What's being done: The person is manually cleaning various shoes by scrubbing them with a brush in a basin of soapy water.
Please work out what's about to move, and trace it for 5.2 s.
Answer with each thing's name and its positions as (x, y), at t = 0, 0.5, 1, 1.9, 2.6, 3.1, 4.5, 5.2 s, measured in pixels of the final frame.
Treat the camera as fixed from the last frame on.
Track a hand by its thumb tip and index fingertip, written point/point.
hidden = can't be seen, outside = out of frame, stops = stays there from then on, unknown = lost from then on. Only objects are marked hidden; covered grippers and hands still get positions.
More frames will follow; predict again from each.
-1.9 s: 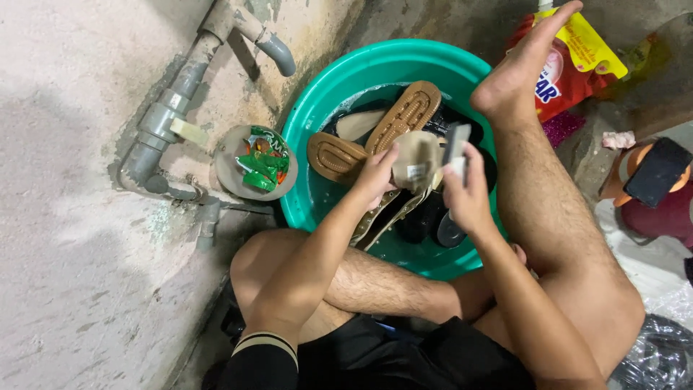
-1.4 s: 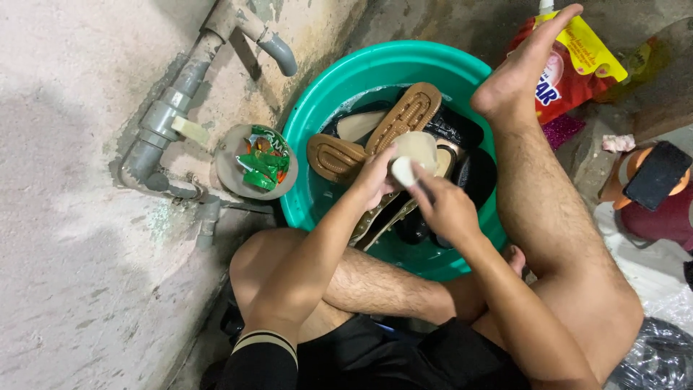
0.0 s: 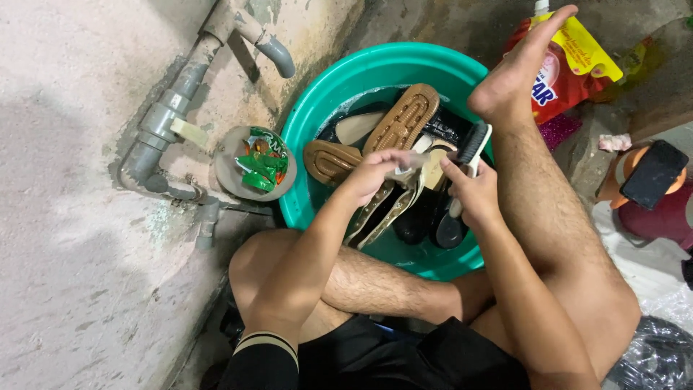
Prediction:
white scrub brush with dark bristles: (469, 160) (453, 166) (461, 167) (456, 166) (446, 178) (442, 168) (425, 187) (447, 170)
left hand: (398, 164)/(410, 160) (417, 166)/(414, 153) (412, 166)/(425, 159) (406, 169)/(409, 148) (411, 165)/(412, 163) (405, 175)/(410, 162) (405, 162)/(399, 191) (412, 188)/(412, 163)
right hand: (440, 159)/(449, 155) (436, 162)/(442, 180) (441, 160)/(443, 181) (427, 173)/(435, 166) (434, 175)/(435, 172) (419, 178)/(427, 169) (410, 190)/(421, 191) (450, 176)/(457, 142)

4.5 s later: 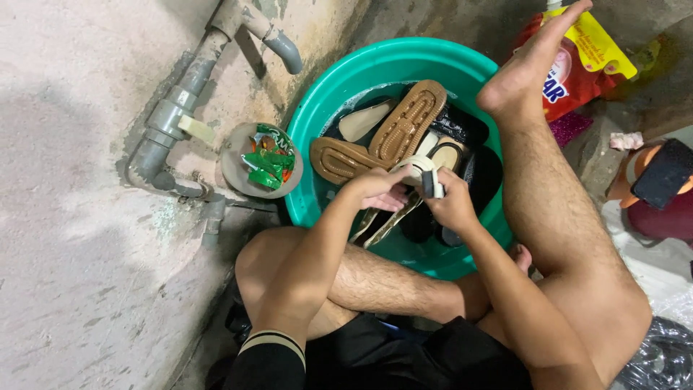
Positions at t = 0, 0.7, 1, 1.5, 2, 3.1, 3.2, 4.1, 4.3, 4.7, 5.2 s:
white scrub brush with dark bristles: (432, 185) (456, 168) (435, 171) (417, 193) (474, 152) (461, 172) (462, 173) (451, 182) (451, 179) (450, 172) (447, 180)
olive canvas sneaker with white sole: (396, 199) (409, 186) (407, 182) (410, 184) (420, 171) (420, 174) (422, 177) (418, 185) (420, 184) (420, 179) (414, 177)
left hand: (412, 160)/(405, 189) (419, 187)/(419, 161) (412, 180)/(415, 154) (401, 199)/(407, 174) (395, 181)/(405, 158) (382, 148)/(396, 172) (388, 151)/(404, 176) (417, 175)/(394, 181) (422, 177)/(403, 174) (416, 174)/(402, 166) (415, 172)/(397, 167)
right hand: (417, 188)/(428, 189) (459, 174)/(466, 140) (435, 178)/(438, 153) (415, 200)/(414, 183) (476, 160)/(492, 128) (463, 165)/(462, 158) (462, 168)/(464, 159) (448, 181)/(452, 171) (450, 178)/(454, 167) (450, 172)/(451, 158) (444, 179)/(447, 168)

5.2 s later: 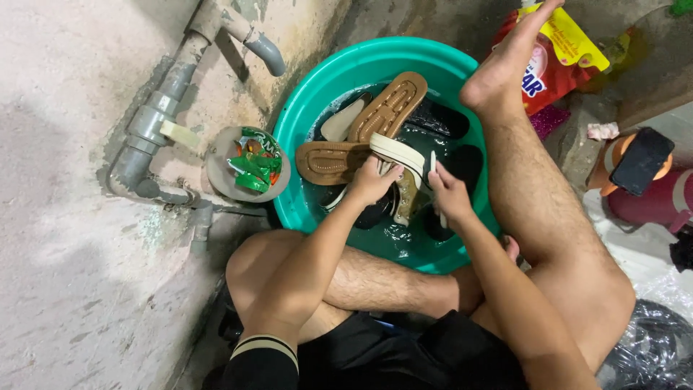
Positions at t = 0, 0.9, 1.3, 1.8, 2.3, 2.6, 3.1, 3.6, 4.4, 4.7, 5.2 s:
white scrub brush with dark bristles: (434, 175) (435, 179) (434, 177) (434, 182) (420, 175) (420, 174) (427, 187) (455, 149) (400, 194) (408, 192) (403, 188)
olive canvas sneaker with white sole: (402, 173) (401, 177) (402, 176) (399, 177) (391, 177) (390, 176) (390, 181) (400, 172) (378, 201) (382, 200) (384, 199)
left hand: (402, 168)/(384, 164) (398, 185)/(391, 175) (406, 177)/(398, 169) (398, 176)/(364, 156) (396, 169)/(358, 148) (396, 173)/(359, 154) (392, 151)/(357, 153) (399, 172)/(383, 152) (368, 215)/(380, 193) (386, 214)/(386, 191) (405, 208)/(392, 186)
right hand: (431, 174)/(433, 164) (434, 175)/(439, 169) (435, 174)/(439, 168) (431, 182)/(438, 171) (416, 176)/(422, 163) (417, 178)/(425, 163) (423, 186)/(428, 178) (453, 153)/(458, 135) (396, 199)/(398, 189) (409, 193)/(409, 187) (405, 189)/(403, 180)

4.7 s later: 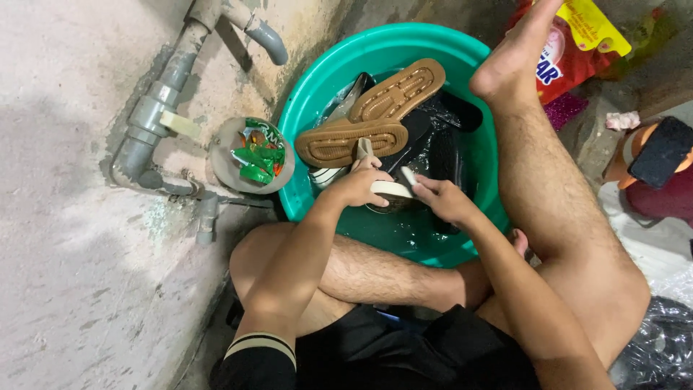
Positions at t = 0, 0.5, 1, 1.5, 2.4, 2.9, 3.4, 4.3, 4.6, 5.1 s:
white scrub brush with dark bristles: (413, 182) (407, 178) (403, 187) (417, 180) (412, 179) (429, 185) (422, 180) stops
left hand: (389, 205)/(390, 182) (409, 199)/(397, 177) (402, 204)/(390, 178) (406, 200)/(398, 178) stops
right hand: (414, 184)/(414, 177) (409, 179)/(407, 170) (406, 197)/(406, 183) (417, 186)/(419, 175) (410, 184)/(412, 171) (427, 191)/(428, 183) (421, 186)/(422, 176) (427, 188)/(430, 180) (427, 186)/(430, 178) (427, 189)/(425, 181)

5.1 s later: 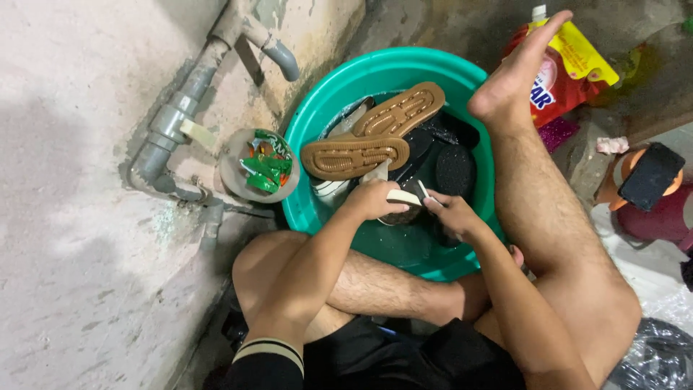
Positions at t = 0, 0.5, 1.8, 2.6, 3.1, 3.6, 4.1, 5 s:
white scrub brush with dark bristles: (424, 194) (424, 196) (430, 197) (416, 195) (430, 197) (426, 195) (414, 194) (410, 193)
right hand: (427, 202)/(425, 194) (420, 201)/(422, 191) (427, 202)/(431, 193) (414, 203)/(415, 188) (428, 201)/(429, 195) (425, 198)/(426, 195) (414, 197)/(414, 191) (414, 197)/(413, 190)

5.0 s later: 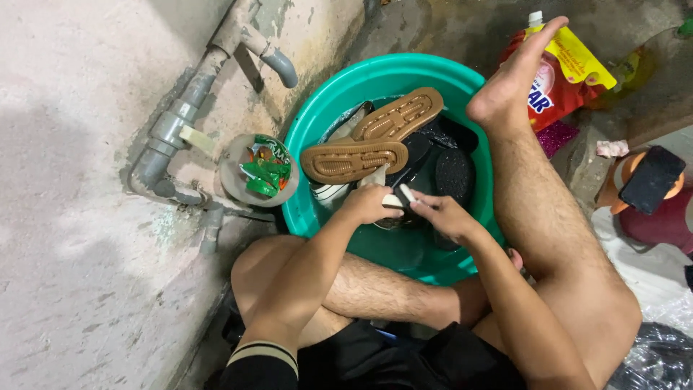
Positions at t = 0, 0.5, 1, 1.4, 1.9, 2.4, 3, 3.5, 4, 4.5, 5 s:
white scrub brush with dark bristles: (408, 197) (428, 200) (419, 198) (433, 210) (419, 198) (422, 199) (421, 199) (418, 201) (430, 206) (417, 198) (426, 202)
right hand: (412, 202)/(412, 194) (426, 202)/(429, 196) (419, 202)/(421, 197) (432, 213)/(436, 209) (416, 203)/(420, 195) (423, 204)/(423, 196) (423, 206)/(423, 197) (420, 207)/(421, 197) (424, 213)/(428, 205) (419, 204)/(419, 195) (422, 209)/(425, 199)

